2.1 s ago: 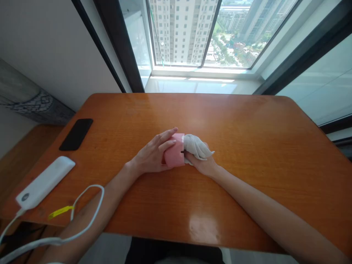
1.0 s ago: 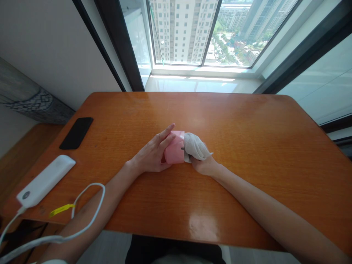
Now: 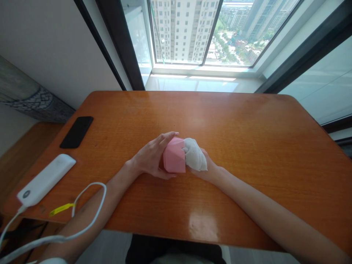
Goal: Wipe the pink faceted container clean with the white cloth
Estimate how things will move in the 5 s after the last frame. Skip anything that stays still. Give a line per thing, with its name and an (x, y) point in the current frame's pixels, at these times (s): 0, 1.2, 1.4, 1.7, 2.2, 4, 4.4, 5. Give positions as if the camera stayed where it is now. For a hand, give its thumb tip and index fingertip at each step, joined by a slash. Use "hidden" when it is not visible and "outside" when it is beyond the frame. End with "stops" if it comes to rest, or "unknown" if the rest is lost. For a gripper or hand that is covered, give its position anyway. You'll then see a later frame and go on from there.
pink faceted container: (174, 155) (170, 164) (172, 160) (180, 154) (183, 157) (177, 154) (181, 154) (181, 157)
white cloth: (195, 155) (191, 170) (194, 166) (197, 161) (203, 152) hidden hidden hidden
left hand: (174, 176)/(178, 134) (170, 156)/(185, 142) (163, 153)/(180, 132) (171, 188)/(173, 136) (180, 170)/(181, 151) (169, 151)/(181, 138) (178, 163)/(176, 160) (180, 165)/(185, 163)
right hand: (183, 161)/(181, 160) (181, 176)/(180, 177) (178, 169)/(183, 170) unknown

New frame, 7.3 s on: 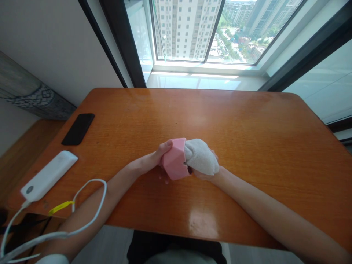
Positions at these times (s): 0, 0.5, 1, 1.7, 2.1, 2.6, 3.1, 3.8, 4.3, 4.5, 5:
pink faceted container: (175, 158) (181, 151) (177, 144) (179, 150) (179, 149) (174, 148) (174, 149) (175, 145) (179, 145) (179, 149) (180, 149)
white cloth: hidden hidden (201, 143) (199, 148) (197, 148) (192, 155) (188, 167) (189, 163) (197, 147) stops
left hand: (167, 139)/(174, 174) (180, 194)/(176, 126) (179, 155)/(178, 142) (180, 162)/(185, 160) (178, 160)/(185, 155) (178, 164)/(177, 140) (179, 166)/(180, 137) (176, 163)/(174, 125) (183, 166)/(175, 124) (181, 176)/(177, 127) (182, 168)/(180, 133)

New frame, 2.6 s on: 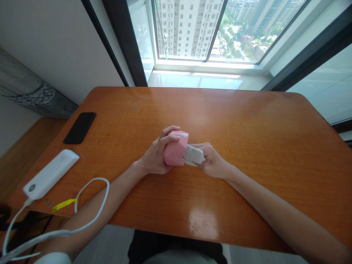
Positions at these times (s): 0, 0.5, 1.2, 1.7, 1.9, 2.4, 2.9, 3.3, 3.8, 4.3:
pink faceted container: (175, 148) (176, 149) (176, 145) (181, 145) (181, 149) (182, 148) (181, 149) (182, 151) (180, 148) (179, 149)
white cloth: (194, 155) (190, 167) (191, 163) (199, 147) (200, 149) (201, 147) (200, 147) (201, 154) (196, 161) (191, 167)
left hand: (180, 164)/(179, 140) (180, 166)/(182, 137) (178, 163)/(176, 125) (184, 166)/(177, 124) (183, 176)/(179, 127) (184, 168)/(182, 133) (184, 167)/(185, 134) (183, 170)/(187, 137) (182, 169)/(183, 129) (181, 169)/(182, 130)
right hand: (192, 163)/(199, 167) (183, 164)/(182, 168) (187, 159)/(180, 163) (191, 152)/(191, 150) (191, 150)/(187, 144) (191, 149)/(188, 143) (188, 160)/(188, 151) (193, 159)/(200, 164) (185, 162)/(183, 166) (182, 161)/(186, 165)

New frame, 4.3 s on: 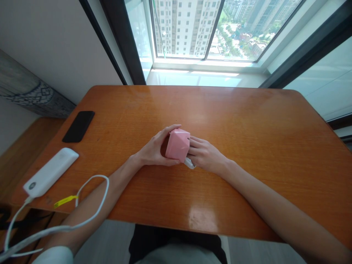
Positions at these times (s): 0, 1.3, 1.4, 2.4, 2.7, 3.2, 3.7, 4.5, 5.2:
pink faceted container: (178, 145) (181, 144) (182, 145) (180, 145) (178, 145) (175, 145) (174, 144) (183, 140) (181, 139)
white cloth: (189, 163) (199, 141) (199, 139) (198, 145) (195, 152) (187, 163) (188, 160) (199, 137) (198, 137)
left hand: (180, 165)/(180, 126) (181, 171)/(179, 125) (181, 172)/(180, 127) (183, 167)/(182, 127) (181, 166)/(180, 127) (180, 159)/(181, 128) (174, 156)/(176, 120) (182, 163)/(178, 123) (183, 158)/(178, 121)
right hand: (181, 157)/(185, 161) (186, 149)/(190, 148) (187, 147)/(188, 142) (185, 152)/(189, 155) (187, 157)/(187, 161) (180, 158)/(181, 162) (180, 159)/(176, 162) (187, 142)/(185, 133) (187, 143)/(186, 135)

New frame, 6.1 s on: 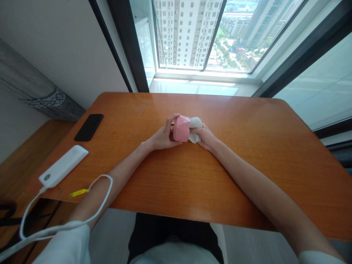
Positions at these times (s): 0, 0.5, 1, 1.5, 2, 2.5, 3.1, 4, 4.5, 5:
pink faceted container: (181, 128) (181, 127) (182, 127) (183, 129) (182, 131) (182, 131) (181, 132) (180, 132) (180, 131) (175, 136)
white cloth: (195, 128) (195, 127) (195, 127) (197, 127) (196, 129) (196, 128) (195, 128) (195, 129) (194, 131) (188, 142)
left hand: (183, 145)/(180, 115) (183, 144)/(180, 113) (184, 143)/(181, 113) (184, 145)/(181, 114) (184, 146)/(182, 115) (183, 147)/(182, 115) (183, 154)/(184, 120) (181, 153)/(185, 122) (184, 147)/(183, 119) (177, 132)/(184, 122)
right hand: (186, 133)/(186, 126) (187, 131)/(186, 124) (187, 131)/(186, 124) (186, 133)/(187, 127) (185, 135)/(186, 130) (185, 134)/(187, 128) (185, 134)/(186, 130) (185, 135)/(184, 131) (185, 135)/(186, 137) (183, 143)/(178, 140)

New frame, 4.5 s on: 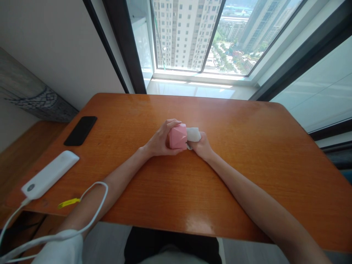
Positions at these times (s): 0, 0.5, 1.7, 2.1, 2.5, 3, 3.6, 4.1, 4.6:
pink faceted container: (178, 136) (173, 142) (181, 139) (176, 139) (181, 138) (183, 140) (178, 137) (182, 137) (182, 138)
white cloth: (193, 136) (186, 147) (195, 135) (190, 144) (196, 133) (195, 137) (190, 141) (197, 134) (195, 135)
left hand: (182, 152)/(181, 123) (175, 138)/(182, 126) (185, 155)/(180, 122) (179, 147)/(179, 122) (185, 163)/(179, 120) (185, 159)/(182, 125) (178, 134)/(180, 126) (188, 159)/(181, 121) (187, 155)/(185, 126)
right hand: (183, 140)/(185, 142) (181, 148)/(176, 145) (182, 139)/(184, 136) (182, 144)/(178, 143) (182, 137)/(185, 135) (184, 139)/(183, 133) (183, 143)/(180, 144) (181, 137)/(185, 135) (180, 139)/(184, 137)

